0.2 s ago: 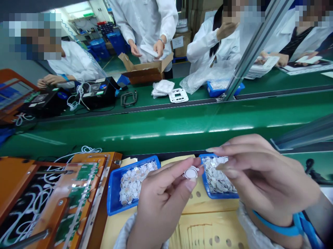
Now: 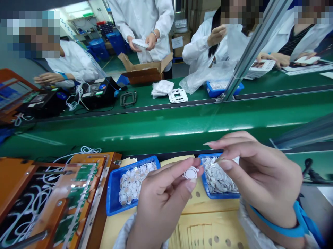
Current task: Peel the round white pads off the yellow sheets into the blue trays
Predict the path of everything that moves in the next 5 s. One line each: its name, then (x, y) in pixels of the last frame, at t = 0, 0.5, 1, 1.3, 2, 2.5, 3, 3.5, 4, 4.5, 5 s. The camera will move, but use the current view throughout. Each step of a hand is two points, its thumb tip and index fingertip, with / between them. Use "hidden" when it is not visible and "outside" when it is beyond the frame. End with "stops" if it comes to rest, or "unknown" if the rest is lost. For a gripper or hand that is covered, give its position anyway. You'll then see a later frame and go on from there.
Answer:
round white plastic button: (190, 174) (192, 174) (194, 175) (191, 170) (190, 166) (193, 167) (187, 163) (191, 165) (194, 167) stops
round translucent adhesive pad: (217, 161) (215, 159) (213, 160) (205, 170) (202, 167) (204, 166) (209, 162) (204, 165) (199, 167) (196, 167) (195, 168)
left hand: (194, 179)/(199, 160) (194, 180)/(198, 159) (195, 181)/(201, 162) (195, 175)/(198, 161) (191, 170)/(195, 159) (194, 171)/(196, 157) (192, 166)/(189, 157) (200, 174)/(195, 159) (197, 170)/(198, 163) stops
right hand: (213, 159)/(220, 162) (212, 157)/(217, 161) (211, 159)/(215, 163) (203, 166)/(208, 172) (200, 161)/(202, 168) (202, 160)/(204, 167) (207, 157)/(209, 162) (203, 160)/(204, 166) (198, 163)/(201, 170) (195, 163)/(198, 170) (195, 162)/(197, 170)

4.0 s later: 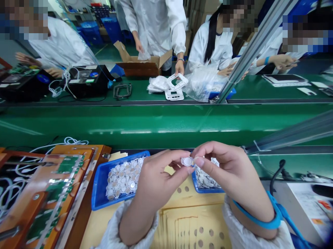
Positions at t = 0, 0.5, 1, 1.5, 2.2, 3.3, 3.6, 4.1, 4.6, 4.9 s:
round translucent adhesive pad: (193, 161) (189, 161) (188, 162) (188, 162) (188, 161) (188, 161) (188, 161) (190, 163) (186, 162) (186, 161)
right hand: (192, 157)/(193, 164) (189, 158)/(191, 164) (189, 157)/(190, 164) (187, 158)/(190, 163) (188, 156)/(189, 162) (188, 155)/(189, 161) (189, 155)/(190, 161) (190, 158)/(197, 161) (191, 160)/(192, 170) (192, 161)/(194, 172)

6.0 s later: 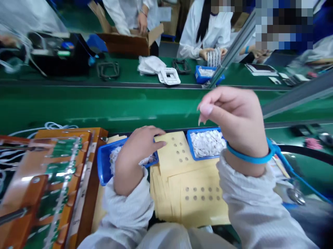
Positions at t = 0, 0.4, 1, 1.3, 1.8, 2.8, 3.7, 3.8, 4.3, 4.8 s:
small yellow sheet with round pads: (173, 152) (176, 155) (172, 149) (182, 143) (186, 162) (192, 196) (188, 197) (189, 198) (190, 205) (191, 208)
stack of yellow backing sheets: (194, 194) (194, 194) (195, 195) (201, 195) (232, 209) (232, 209) (232, 209) (224, 198) (210, 190) (203, 196)
left hand: (165, 143)/(166, 137) (172, 148)/(173, 135) (169, 134)/(166, 133) (173, 134)/(169, 134) unknown
right hand: (196, 106)/(200, 113) (217, 156)/(219, 148) (245, 211)/(253, 205) (232, 201)/(236, 192) (244, 230)/(239, 224) (241, 222)/(229, 215) (241, 225)/(226, 219) (247, 216)/(238, 204) (233, 192)/(234, 176) (230, 199)/(228, 181)

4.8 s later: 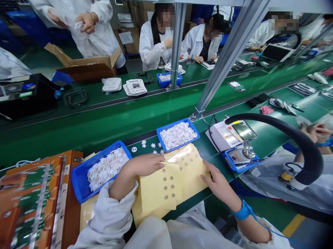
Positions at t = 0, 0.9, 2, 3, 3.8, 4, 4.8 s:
small yellow sheet with round pads: (160, 190) (162, 164) (163, 164) (159, 177) (163, 180) (166, 179) (170, 183)
stack of yellow backing sheets: (180, 180) (156, 153) stops
round translucent adhesive pad: hidden hidden hidden (151, 151) (178, 131) (188, 124) (184, 113)
left hand: (164, 164)/(161, 169) (153, 153)/(153, 151) (153, 151)/(155, 152) (152, 152)/(152, 159) (157, 161)/(160, 160) (161, 161)/(164, 159) (172, 142)/(170, 142)
right hand: (202, 174)/(201, 160) (156, 148)/(154, 149) (155, 144)/(158, 150) (153, 149)/(153, 149) unknown

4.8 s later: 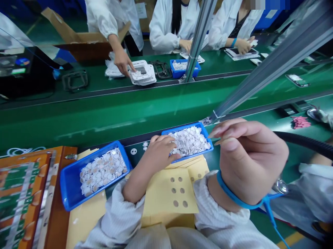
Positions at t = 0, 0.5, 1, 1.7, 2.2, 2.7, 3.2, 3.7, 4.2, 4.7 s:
round translucent adhesive pad: (217, 143) (208, 144) (160, 148) (145, 151) stops
round white plastic button: hidden hidden (147, 148) (138, 155) (141, 153) (141, 153) (142, 152) stops
left hand: (179, 154)/(176, 151) (180, 153)/(179, 150) (146, 142)/(149, 143) (147, 156)/(143, 149) (150, 153)/(146, 148) (151, 154)/(147, 147) stops
right hand: (212, 135)/(223, 139) (207, 136)/(212, 143) (161, 145)/(162, 150) (146, 148)/(148, 153) (144, 149)/(145, 154) (144, 149)/(146, 153) (146, 147)/(147, 154) (146, 146)/(147, 152) stops

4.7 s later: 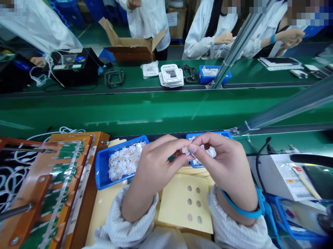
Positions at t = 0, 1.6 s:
right hand: (189, 144)/(190, 150) (191, 151)/(189, 158)

